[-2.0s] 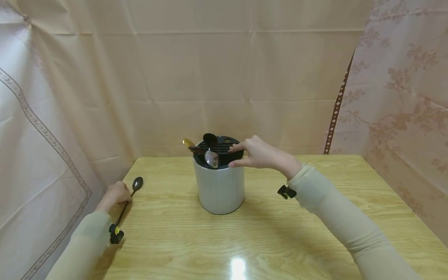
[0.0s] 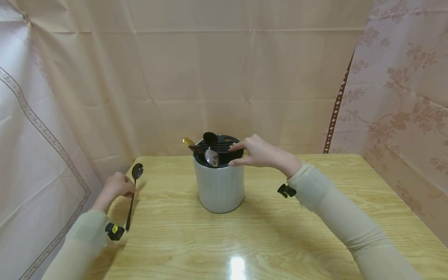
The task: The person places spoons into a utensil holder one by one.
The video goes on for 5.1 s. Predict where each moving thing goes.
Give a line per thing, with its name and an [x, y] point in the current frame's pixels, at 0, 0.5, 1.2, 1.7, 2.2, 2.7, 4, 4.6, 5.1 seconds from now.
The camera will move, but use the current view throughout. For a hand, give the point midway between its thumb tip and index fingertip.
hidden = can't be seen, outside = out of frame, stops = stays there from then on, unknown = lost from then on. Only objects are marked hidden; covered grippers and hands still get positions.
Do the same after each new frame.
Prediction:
black long-handled spoon: [133, 194] [137, 188] [146, 177] [155, 169] [163, 160] [166, 151] [169, 124] [176, 122] [186, 132]
left hand: [135, 191] [141, 185] [149, 174] [157, 168] [165, 159] [169, 151] [171, 125] [178, 121] [186, 129]

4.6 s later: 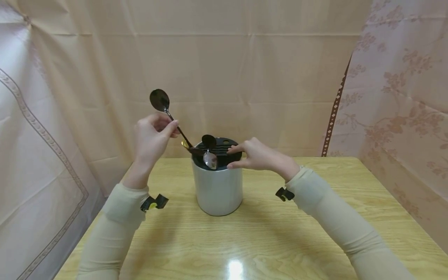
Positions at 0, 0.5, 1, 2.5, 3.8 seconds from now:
black long-handled spoon: [175, 124] [184, 134] [187, 141] [193, 152] [197, 153]
left hand: [177, 123] [185, 131] [185, 136] [193, 148] unknown

